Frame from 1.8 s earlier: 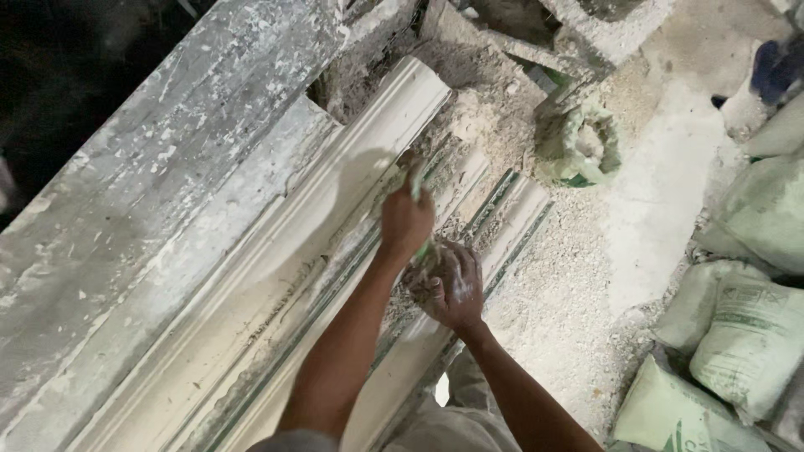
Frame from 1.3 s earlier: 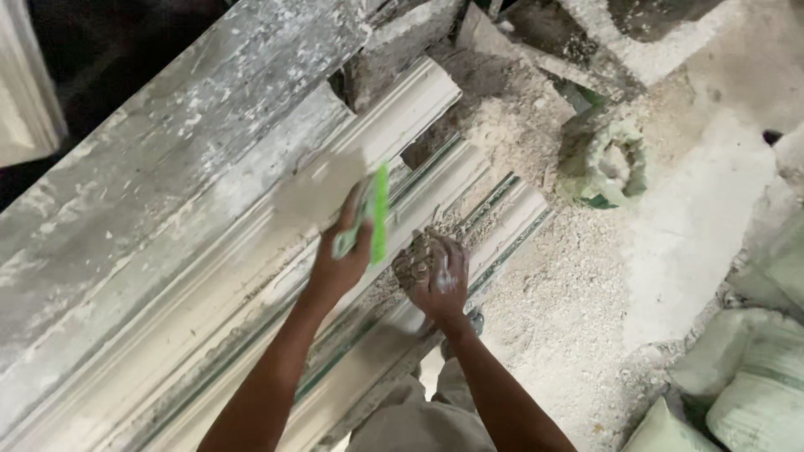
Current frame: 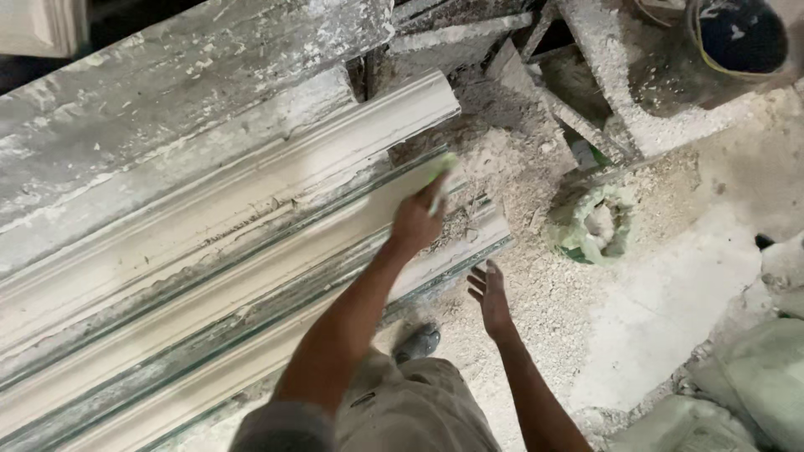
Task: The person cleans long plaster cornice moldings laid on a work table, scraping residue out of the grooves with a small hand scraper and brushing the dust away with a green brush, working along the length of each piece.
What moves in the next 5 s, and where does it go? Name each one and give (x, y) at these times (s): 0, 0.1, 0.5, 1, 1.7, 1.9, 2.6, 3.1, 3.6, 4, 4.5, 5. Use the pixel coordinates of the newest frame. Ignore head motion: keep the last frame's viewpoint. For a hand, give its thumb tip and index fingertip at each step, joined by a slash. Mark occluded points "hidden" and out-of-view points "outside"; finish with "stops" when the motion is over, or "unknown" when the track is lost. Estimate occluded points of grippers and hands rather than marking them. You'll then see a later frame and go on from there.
green hand brush: (441, 182) (484, 162) (272, 298) (477, 226) (458, 238) (503, 195) (401, 316) (374, 372) (459, 289) (451, 279) (429, 290) (420, 282)
left hand: (450, 194)/(449, 159) (496, 172)/(501, 129) (270, 300)/(256, 267) (480, 204)/(452, 175) (455, 197)/(438, 174) (518, 155)/(506, 136) (415, 314)/(425, 310) (375, 374)/(399, 372) (456, 294)/(478, 280) (475, 285)/(485, 289) (426, 294)/(441, 260) (412, 295)/(388, 281)
right hand: (492, 266)/(485, 252) (497, 254)/(492, 243) (515, 261)/(519, 248) (515, 227)/(496, 221) (495, 278)/(491, 267) (511, 304)/(512, 289) (436, 353)/(440, 339) (427, 370)/(427, 359) (434, 370)/(428, 363) (449, 369)/(438, 362) (483, 348)/(473, 335) (518, 248)/(489, 255)

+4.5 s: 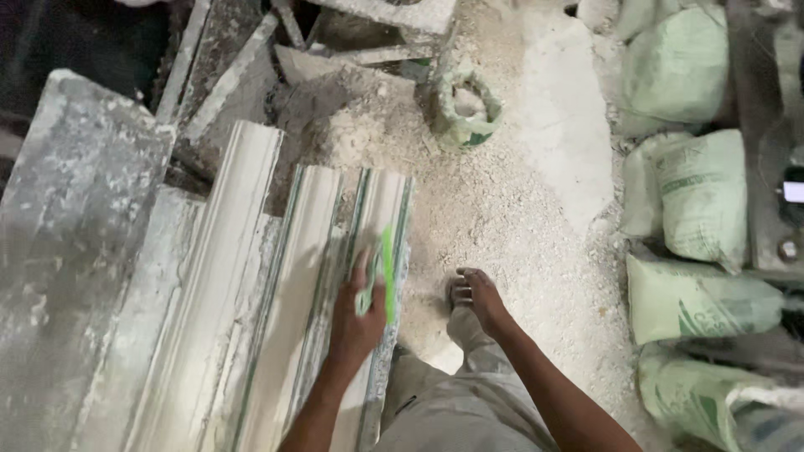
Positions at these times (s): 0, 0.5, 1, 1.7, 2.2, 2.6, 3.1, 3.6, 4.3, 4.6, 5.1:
green hand brush: (381, 276) (375, 277) (379, 409) (312, 366) (415, 282) (431, 325) outside outside outside outside outside
left hand: (382, 282)/(366, 248) (378, 292)/(355, 302) (389, 398)/(364, 430) (288, 383)/(291, 384) (414, 296)/(386, 298) (443, 345)/(416, 344) outside outside outside outside outside
right hand: (468, 270)/(455, 269) (417, 182)/(407, 207) (389, 143)/(388, 160) (348, 149)/(348, 156) (336, 135)/(343, 137) (335, 261)/(328, 268) outside outside outside outside outside

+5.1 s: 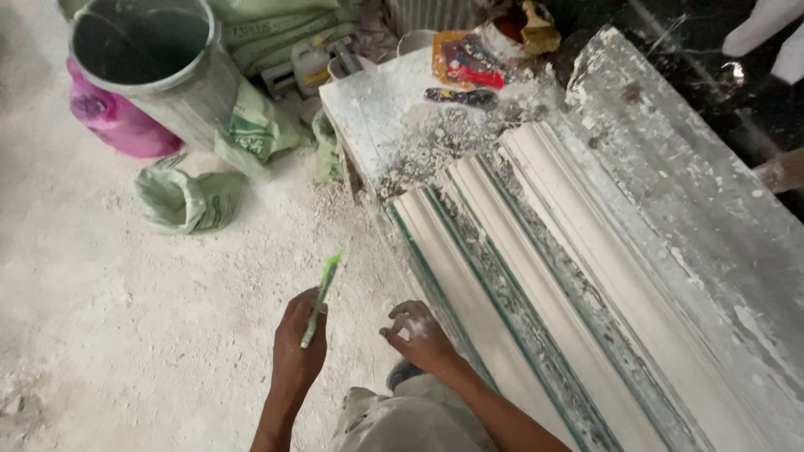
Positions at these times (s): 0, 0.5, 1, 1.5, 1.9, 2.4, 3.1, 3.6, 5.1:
green hand brush: (322, 296) (495, 277) outside outside outside hidden hidden hidden hidden
long plaster cornice molding: (557, 301) (557, 301) (557, 301) (557, 301) (557, 301) (557, 301) (546, 411) outside (583, 443)
left hand: (320, 310)/(320, 295) (467, 260)/(468, 244) outside outside outside (485, 330)/(512, 325) (460, 194)/(436, 197) (464, 180)/(441, 181) (525, 311)/(561, 324)
right hand: (386, 331)/(392, 328) (512, 298)/(519, 287) outside outside outside (571, 344)/(537, 314) (575, 433)/(575, 427) (607, 429)/(577, 419) outside

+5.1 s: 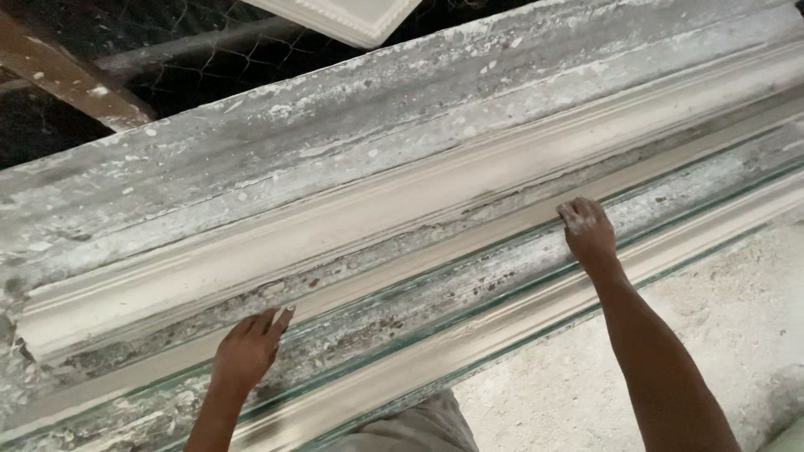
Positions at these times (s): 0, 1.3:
long plaster cornice molding: (427, 259) (386, 207)
left hand: (270, 343)/(287, 311) (278, 309)/(275, 287)
right hand: (568, 216)/(557, 205) (517, 205)/(510, 184)

